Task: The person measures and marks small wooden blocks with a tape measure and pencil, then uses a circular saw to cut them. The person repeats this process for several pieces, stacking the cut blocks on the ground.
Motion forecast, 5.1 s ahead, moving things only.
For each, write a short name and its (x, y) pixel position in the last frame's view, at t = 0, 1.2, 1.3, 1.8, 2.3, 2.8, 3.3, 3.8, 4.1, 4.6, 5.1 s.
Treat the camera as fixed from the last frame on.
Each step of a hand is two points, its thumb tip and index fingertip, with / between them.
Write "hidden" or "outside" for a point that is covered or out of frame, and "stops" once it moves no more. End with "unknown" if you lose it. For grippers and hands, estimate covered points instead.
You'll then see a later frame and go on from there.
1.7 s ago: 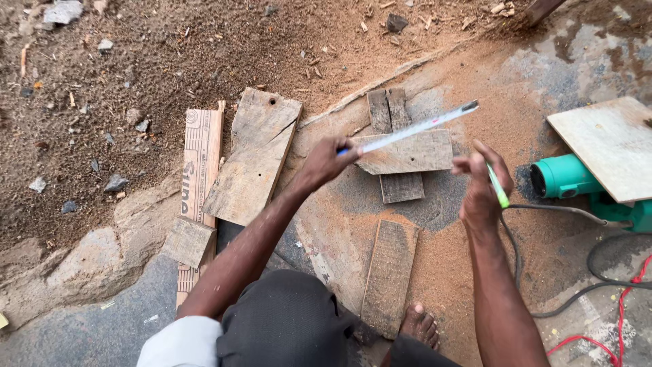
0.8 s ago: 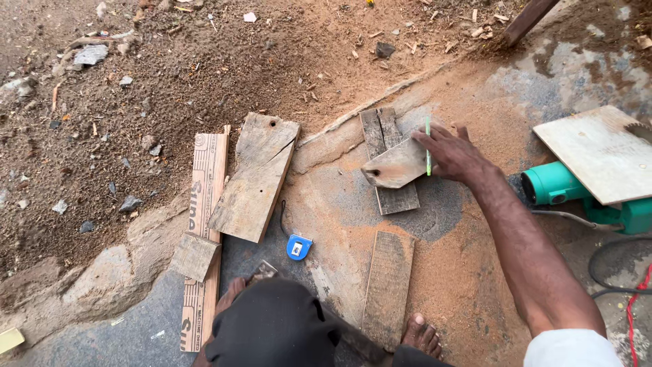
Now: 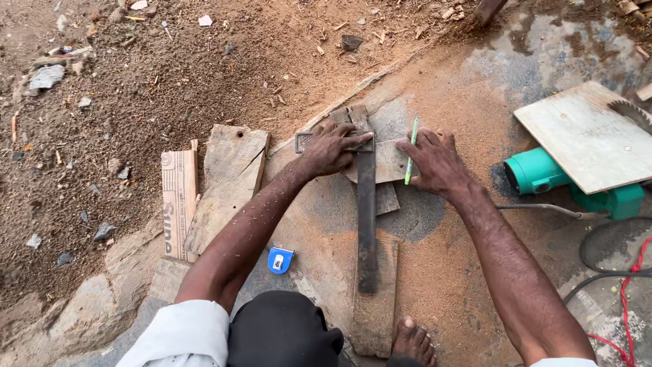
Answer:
green pencil: (411, 151) (399, 151) (399, 152) (399, 151) (400, 151) (431, 234) (441, 309) stops
teal circular saw: (583, 156) (583, 156) (583, 156) (583, 156) (583, 156) (583, 156) (586, 160) (526, 193) (458, 224) (442, 208) (438, 192)
short pale plank with tapered end and hole: (385, 162) (380, 162) (380, 162) (380, 162) (381, 161) (385, 160) (385, 160) (388, 158) (387, 158) (357, 170) (358, 171)
left hand: (354, 157)/(378, 129) (351, 203)/(364, 133) (352, 203)/(364, 132) (353, 200)/(364, 133) (353, 197)/(365, 131) (354, 197)/(366, 139) (358, 196)/(367, 140) stops
right hand: (413, 183)/(399, 144) (399, 185)/(389, 143) (400, 185)/(389, 143) (399, 181)/(389, 142) (402, 184)/(390, 143) (425, 240)/(436, 267) (634, 185)/(594, 170) (579, 170)/(594, 137) (477, 222)/(498, 186) (456, 211)/(476, 176) (450, 190)/(468, 157)

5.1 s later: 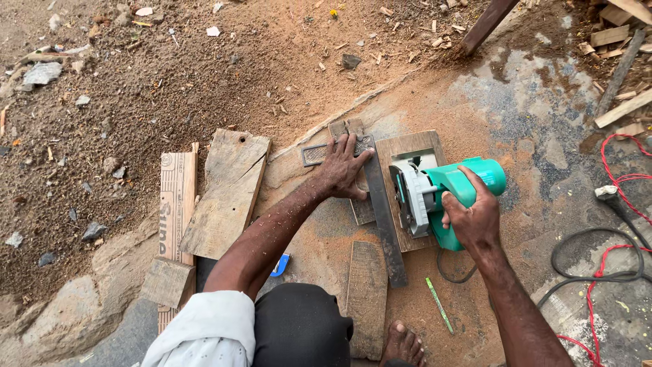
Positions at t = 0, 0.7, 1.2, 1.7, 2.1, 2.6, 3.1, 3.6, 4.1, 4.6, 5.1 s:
metal try square: (379, 200) (380, 198) (379, 198) (342, 264) (345, 259) stops
teal circular saw: (439, 194) (422, 147) (508, 145) (542, 168) (514, 170) stops
short pale plank with tapered end and hole: (361, 178) (361, 178) (365, 172) (365, 172) (354, 161) (316, 258) (309, 255) stops
small square wooden block: hidden hidden (408, 168) (408, 168) (408, 168) (404, 173) (271, 196) (169, 249) (171, 256) (139, 317) (177, 212)
small square wooden block: (166, 281) (166, 281) (166, 281) (166, 281) (166, 281) (166, 281) (166, 281) (166, 281) (173, 267) (145, 316) (187, 217)
left hand: (363, 202)/(371, 150) (363, 203)/(372, 151) (355, 188)/(365, 132) (312, 227)/(318, 195) (360, 187)/(347, 150) (324, 280)/(313, 240) (257, 213)/(253, 181) (160, 259)/(138, 255) (201, 270)/(151, 237) (162, 341)/(139, 293) (193, 234)/(180, 182)
right hand: (446, 195)/(460, 167) (431, 138)/(446, 112) (559, 140)/(544, 133) (565, 183)/(548, 173) (462, 213)/(478, 206) (418, 192)/(407, 171) (309, 230)/(307, 172) (339, 227)/(334, 204) (361, 219)/(354, 198) (362, 218)/(350, 199) (366, 233)/(364, 213)

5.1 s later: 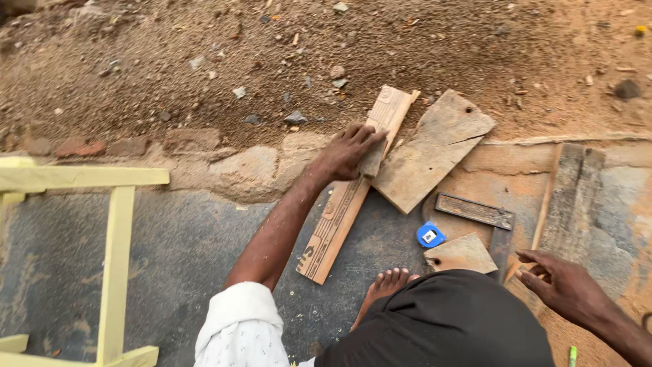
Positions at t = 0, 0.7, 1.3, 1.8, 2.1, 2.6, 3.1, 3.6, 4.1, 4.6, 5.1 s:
blue tape measure: (430, 236) (430, 236) (430, 236) (430, 236) (430, 236) (430, 236) (430, 236) (430, 236) (430, 236) (437, 250) (419, 246)
green pencil: (573, 357) (573, 357) (573, 357) (573, 357) (573, 357) (573, 357) (573, 357) (573, 357) (573, 357) (568, 366) outside
small square wooden block: (371, 153) (378, 136) stops
small square wooden block: (376, 162) (386, 145) stops
dark cracked plank: (570, 204) (570, 204) (570, 204) (574, 213) (646, 237) (633, 258) outside (598, 229) (597, 224) (603, 223) (603, 223)
wide pale plank with hole: (433, 151) (435, 154) (451, 165) (445, 169) (444, 169) (437, 170) (594, 206) (586, 197) stops
left hand: (360, 178)/(385, 130) (431, 205)/(427, 151) (442, 201)/(437, 144) (445, 215)/(451, 177) (467, 213)/(466, 179) (436, 201)/(427, 144) (602, 231)/(567, 184) (525, 193)/(524, 174) (526, 192)/(522, 189) (426, 255)/(422, 235) (394, 257)/(412, 240)
right hand: (519, 278)/(521, 257) (512, 289)/(516, 270) (467, 323)/(489, 317) (534, 256)/(574, 243) (649, 299)/(599, 259) (648, 305)/(595, 268) outside (627, 270)/outside (644, 260)/outside (559, 353)/(558, 348) outside

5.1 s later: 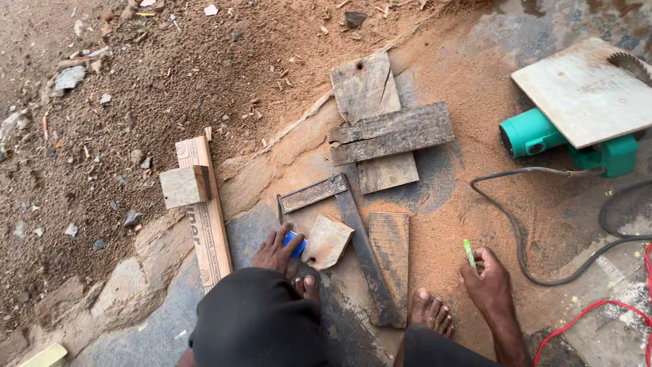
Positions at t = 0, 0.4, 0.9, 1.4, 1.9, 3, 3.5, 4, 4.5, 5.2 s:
blue tape measure: (293, 243) (307, 242) (338, 157) (335, 150) (333, 148) (334, 148) (333, 147) (330, 139) (250, 241) (250, 241)
green pencil: (470, 256) (375, 230) (489, 134) (475, 111) (447, 133) (430, 134) (430, 133) (497, 123) (471, 134) (469, 135)
metal try square: (361, 240) (361, 240) (361, 240) (361, 240) (361, 240) (361, 240) (361, 240) (361, 240) (361, 240) (361, 183)
left hand: (294, 260)/(299, 235) (329, 241)/(316, 207) (346, 162)/(344, 158) (344, 153)/(333, 151) (344, 149)/(339, 148) (345, 147)/(340, 146) (344, 148)/(340, 146) (345, 137)/(345, 138) (295, 215)/(278, 197) (322, 144)/(315, 112)
right hand: (463, 264)/(466, 259) (366, 231)/(360, 222) (466, 129)/(476, 116) (457, 113)/(453, 118) (418, 135)/(416, 132) (406, 135)/(404, 134) (406, 135)/(405, 132) (469, 104)/(468, 96) (445, 129)/(452, 120) (445, 128)/(447, 118)

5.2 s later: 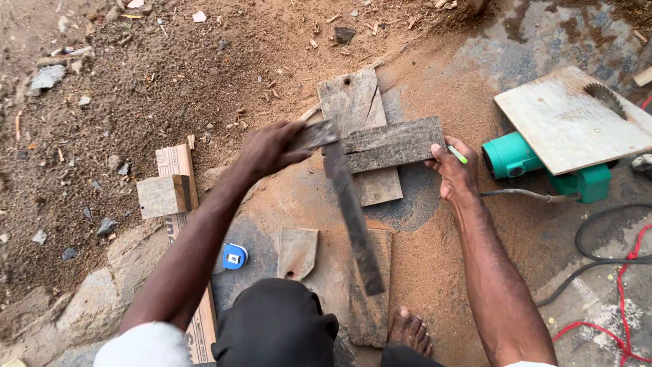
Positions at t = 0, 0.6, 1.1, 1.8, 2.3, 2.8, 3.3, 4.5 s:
green pencil: (455, 153) (453, 157) (450, 158) (453, 159) (454, 160) (456, 158) (454, 154) (424, 285)
metal try square: (348, 199) (388, 176) (378, 149) (368, 131) (372, 124) (375, 122) (374, 116) (376, 113)
teal circular saw: (565, 139) (565, 139) (565, 139) (565, 139) (565, 139) (565, 139) (565, 139) (566, 183)
left hand: (311, 157)/(304, 124) (367, 189)/(373, 121) (350, 126)/(346, 119) (361, 192)/(377, 172) (365, 205)/(387, 165) (370, 203)/(388, 165) (369, 199)/(387, 160) (375, 193)/(390, 152)
right hand: (433, 145)/(435, 134) (431, 151)/(436, 141) (429, 154)/(433, 144) (432, 153)/(435, 144) (431, 154)/(436, 144) (432, 152)/(435, 142) (444, 146)/(449, 137) (595, 176)/(618, 142)

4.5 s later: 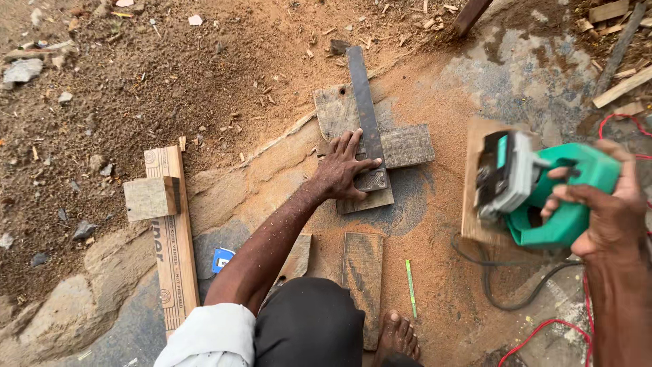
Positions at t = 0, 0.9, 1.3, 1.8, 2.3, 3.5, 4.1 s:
metal try square: (367, 122) (369, 122) (368, 121) (369, 120) (370, 125) (278, 199) (282, 208)
teal circular saw: (540, 191) (447, 189) (445, 182) (440, 165) (434, 136) (537, 155) (527, 157)
dark cracked plank: (381, 149) (353, 155) (353, 154) (353, 152) (350, 156) (355, 149) (355, 149)
left hand: (363, 199)/(378, 160) (362, 197)/(379, 160) (363, 198)/(381, 161) (364, 201)/(380, 160) (365, 200)/(382, 159) (245, 244)/(262, 216) (268, 259)/(268, 228)
right hand: (564, 184)/(583, 155) (449, 187)/(464, 160) (449, 178)/(463, 152) (449, 158)/(465, 132) (439, 123)/(453, 101) (572, 167)/(551, 165) (428, 173)/(430, 132)

